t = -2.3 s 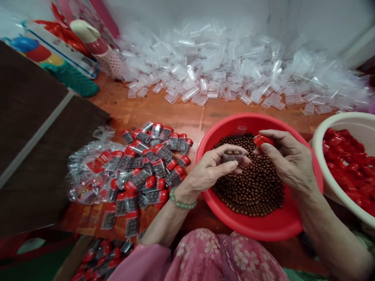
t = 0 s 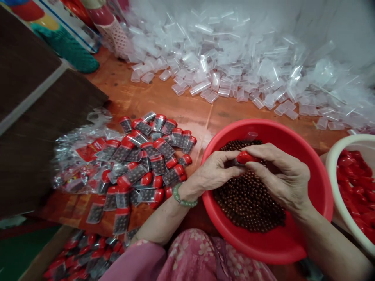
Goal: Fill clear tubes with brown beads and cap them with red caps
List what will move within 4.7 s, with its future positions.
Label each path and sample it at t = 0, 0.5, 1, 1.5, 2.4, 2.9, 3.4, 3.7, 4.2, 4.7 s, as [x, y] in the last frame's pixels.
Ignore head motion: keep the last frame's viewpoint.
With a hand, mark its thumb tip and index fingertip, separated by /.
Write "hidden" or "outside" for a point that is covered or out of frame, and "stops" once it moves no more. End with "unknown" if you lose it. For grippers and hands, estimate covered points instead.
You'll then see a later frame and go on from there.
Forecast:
clear tube of brown beads: [239, 162] [239, 163] [236, 162] [238, 162] [236, 163] [234, 166] [244, 156] [245, 155] [247, 167] [242, 161]
red cap: [246, 158] [245, 152] [242, 149] [244, 151] [240, 152] [240, 152] [249, 142] [250, 142] [252, 151] [247, 148]
left hand: [259, 174]/[256, 170] [259, 171]/[246, 174] [250, 165]/[244, 169] [252, 166]/[245, 171] [248, 164]/[245, 170] [239, 145]/[248, 163] [222, 129]/[245, 143] [232, 137]/[248, 149] [246, 161]/[254, 169] [240, 146]/[248, 157]
right hand: [246, 163]/[245, 152] [247, 155]/[245, 145] [235, 175]/[240, 141] [248, 151]/[246, 146] [230, 171]/[238, 145] [227, 170]/[233, 145] [235, 164]/[244, 135] [237, 162]/[248, 133] [240, 168]/[252, 144] [240, 164]/[247, 138]

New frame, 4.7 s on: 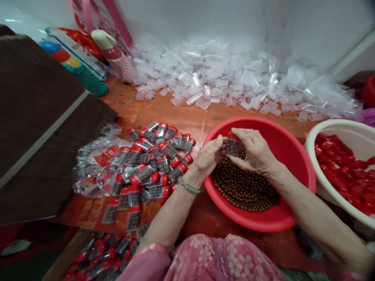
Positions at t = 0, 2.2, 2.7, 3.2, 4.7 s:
left hand: [227, 135]/[235, 143] [209, 178]/[214, 173] [226, 157]/[232, 156] [210, 113]/[192, 93] [259, 124]/[264, 102]

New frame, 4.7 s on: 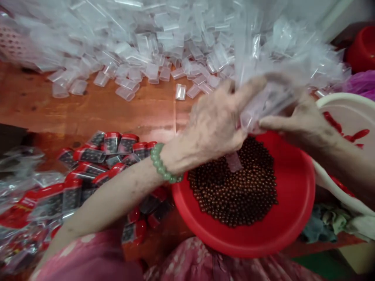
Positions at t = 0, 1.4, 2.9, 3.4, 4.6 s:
bunch of empty clear tubes: [271, 98] [208, 182] [238, 153] [245, 148] [242, 151]
left hand: [251, 125]/[256, 87] [209, 109]/[210, 107] [222, 181]/[229, 182] [235, 162]/[230, 166] [226, 152]/[228, 147]
right hand: [254, 124]/[261, 78] [221, 181]/[211, 155] [251, 181]/[241, 169] [259, 194]/[244, 192] [249, 185]/[243, 185]

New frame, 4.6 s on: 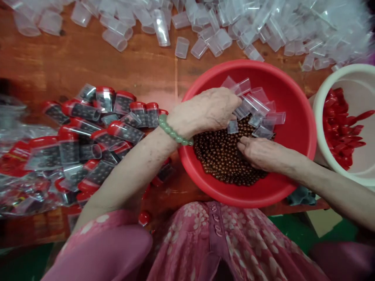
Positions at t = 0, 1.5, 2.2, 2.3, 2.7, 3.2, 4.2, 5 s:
clear tube of brown beads: [233, 125] [226, 144] [230, 141] [232, 141] [233, 144] [230, 142] [229, 139] [229, 143]
left hand: [233, 116]/[234, 113] [240, 152]/[241, 143] [248, 167]/[244, 124] [248, 163]/[245, 123] [251, 154]/[245, 143] [248, 148]/[237, 140] [239, 144]/[239, 139] [241, 147]/[239, 142]

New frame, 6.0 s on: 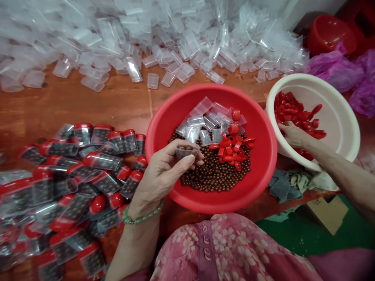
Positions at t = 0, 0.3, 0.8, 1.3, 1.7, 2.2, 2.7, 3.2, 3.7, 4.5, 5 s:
clear tube of brown beads: [186, 153] [186, 153] [183, 154] [181, 154] [180, 152] [177, 160] [181, 156] [173, 161] [180, 160] [175, 159] [182, 160]
handful of red caps: hidden [299, 132] [237, 131] [235, 120] stops
red cap: hidden hidden hidden hidden hidden hidden [207, 129] [199, 135] [204, 153] [193, 157] [179, 150]
left hand: [194, 157]/[196, 151] [196, 157]/[197, 152] [194, 155]/[194, 150] [192, 156]/[193, 149] [196, 154]/[195, 149] [191, 158]/[190, 151] [198, 158]/[191, 151] [194, 160]/[184, 157] [197, 163]/[187, 158] [193, 162]/[184, 157] [193, 166]/[191, 160]

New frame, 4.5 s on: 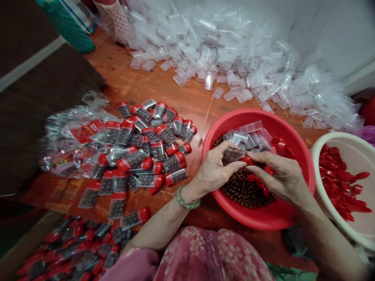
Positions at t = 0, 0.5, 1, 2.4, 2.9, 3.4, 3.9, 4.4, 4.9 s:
clear tube of brown beads: [233, 155] [238, 159] [240, 159] [241, 161] [238, 171] [236, 164] hidden hidden hidden
red cap: [248, 160] [249, 149] [253, 148] [245, 153] [241, 162] [237, 154] hidden hidden hidden
left hand: [248, 164]/[241, 157] [247, 167]/[246, 162] [250, 167]/[249, 162] [261, 174]/[253, 167] [263, 183]/[252, 176] [252, 167]/[248, 165] [165, 151]/[157, 135] [237, 153]/[241, 155] [232, 146]/[237, 147]
right hand: [249, 167]/[244, 157] [247, 155]/[247, 143] [252, 153]/[252, 139] [235, 174]/[242, 139] [234, 185]/[241, 150] [231, 178]/[233, 141] [264, 167]/[257, 167] [258, 170]/[255, 169] [253, 168]/[251, 160]

